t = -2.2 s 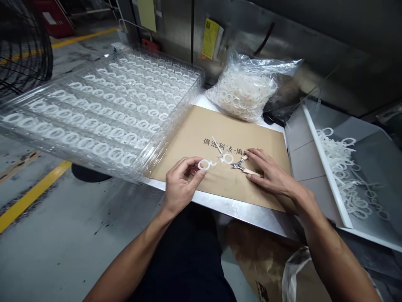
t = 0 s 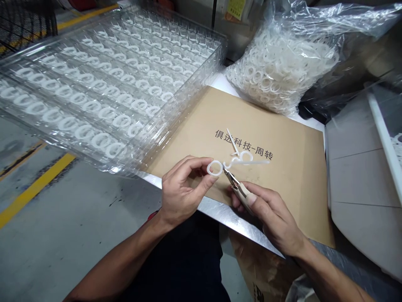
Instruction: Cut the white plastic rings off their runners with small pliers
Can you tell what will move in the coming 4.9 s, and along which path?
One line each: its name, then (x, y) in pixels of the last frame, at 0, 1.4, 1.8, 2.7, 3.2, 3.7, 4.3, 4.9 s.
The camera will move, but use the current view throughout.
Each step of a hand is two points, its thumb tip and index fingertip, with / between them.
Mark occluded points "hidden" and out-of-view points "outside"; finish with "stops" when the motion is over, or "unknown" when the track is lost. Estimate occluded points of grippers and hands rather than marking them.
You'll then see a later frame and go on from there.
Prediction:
small pliers with cream handles: (239, 188) (239, 186) (246, 182) (272, 161) (274, 157) (276, 154) (304, 144) (302, 141)
white plastic runner with stem: (236, 160) (240, 160) (243, 147) (243, 147) (243, 147) (243, 147) hidden hidden
white plastic ring: (215, 168) (218, 169) (210, 156) (144, 0) hidden hidden hidden hidden
white plastic ring: (246, 156) (257, 156) (258, 148) (258, 148) (258, 148) (258, 148) hidden hidden
left hand: (215, 174)/(213, 163) (218, 175)/(217, 166) (210, 160)/(211, 151) (147, 8)/(148, 2) unknown
right hand: (244, 190)/(237, 207) (243, 191)/(239, 209) (252, 190)/(243, 196) (273, 167)/(269, 156) unknown

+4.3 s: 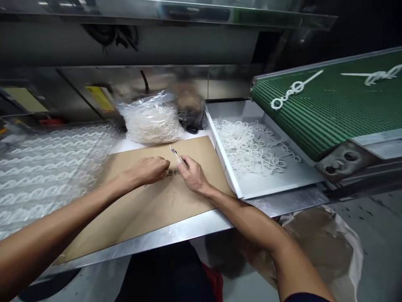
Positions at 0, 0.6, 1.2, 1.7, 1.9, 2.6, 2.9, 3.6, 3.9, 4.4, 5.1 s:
small pliers with cream handles: (178, 158) (177, 157) (183, 151) (184, 150) (184, 148) (183, 152) (163, 172) (161, 181) stops
white plastic runner with stem: hidden hidden (176, 168) (177, 164) (176, 165) (172, 163) (154, 159) (154, 161) (154, 162) (155, 162) (158, 163)
white plastic ring: hidden hidden (171, 174) (169, 171) (168, 170) (165, 166) (143, 165) (141, 169) (141, 169) (141, 169) (144, 170)
right hand: (178, 162)/(175, 161) (175, 162)/(174, 159) (181, 155)/(179, 154) (184, 154)/(180, 152) (183, 154)/(181, 152) (184, 155)/(180, 154) (167, 176)/(162, 173) (166, 184)/(160, 187) (166, 183)/(160, 187) stops

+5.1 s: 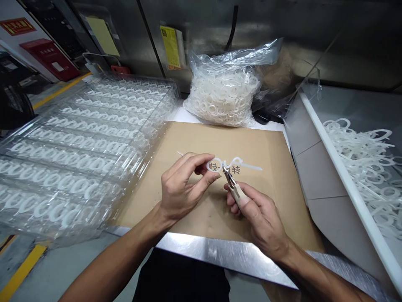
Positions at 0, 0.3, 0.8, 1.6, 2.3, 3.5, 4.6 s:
white plastic runner with stem: (239, 162) (239, 163) (238, 163) (270, 176) stops
white plastic ring: (215, 164) (215, 165) (216, 166) (226, 180) (232, 189) (236, 191) (236, 193)
left hand: (219, 172)/(216, 159) (219, 172)/(215, 159) (220, 172)/(216, 160) (232, 192)/(229, 175) (240, 205)/(234, 186) (241, 202)/(235, 190) (236, 201)/(234, 193)
right hand: (238, 193)/(225, 194) (239, 194)/(225, 194) (238, 194)/(225, 197) (233, 198)/(228, 181) (237, 194)/(234, 199) (241, 196)/(238, 202) (243, 193)/(239, 200)

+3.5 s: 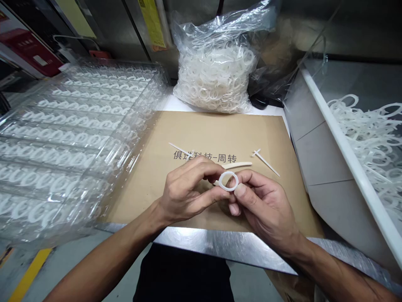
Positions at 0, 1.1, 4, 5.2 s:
left hand: (234, 192)/(227, 179) (229, 192)/(227, 182) (188, 186)/(178, 189) (163, 191)/(168, 186)

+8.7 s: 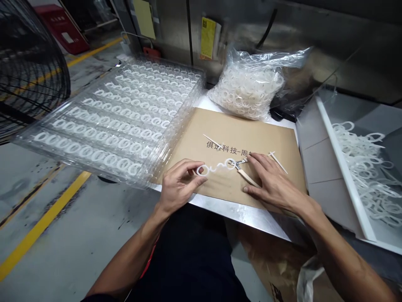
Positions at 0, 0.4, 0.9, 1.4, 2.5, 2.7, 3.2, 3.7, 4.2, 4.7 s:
white plastic runner with two rings: (217, 167) (214, 164) (234, 175) stops
left hand: (206, 176)/(205, 167) (203, 175)/(201, 165) (224, 183)/(221, 173) (221, 183)/(220, 172) (219, 179)/(219, 170) (218, 179)/(218, 169) (217, 180)/(219, 169) (220, 183)/(221, 171) stops
right hand: (244, 185)/(247, 160) (241, 172)/(242, 154) (241, 182)/(240, 167) (243, 180)/(242, 170) (245, 182)/(245, 172) (245, 182)/(245, 172) (244, 182)/(244, 171) stops

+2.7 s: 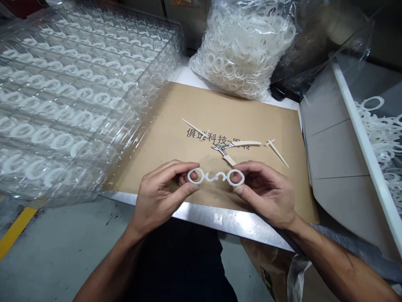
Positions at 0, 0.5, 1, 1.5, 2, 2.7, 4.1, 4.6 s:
white plastic runner with two rings: (216, 176) (216, 177) (216, 177) (215, 177) (216, 177) (216, 178) (218, 177) (213, 193)
left hand: (198, 181)/(198, 167) (198, 182)/(199, 167) (199, 188)/(200, 171) (201, 193)/(197, 174) (201, 192)/(197, 174) (200, 189)/(198, 173) (202, 190)/(199, 174) (190, 179)/(205, 178)
right hand: (234, 186)/(235, 172) (234, 185)/(234, 170) (233, 184)/(232, 169) (233, 183)/(230, 171) (232, 183)/(230, 170) (233, 182)/(232, 169) (234, 182)/(234, 167) (230, 191)/(225, 177)

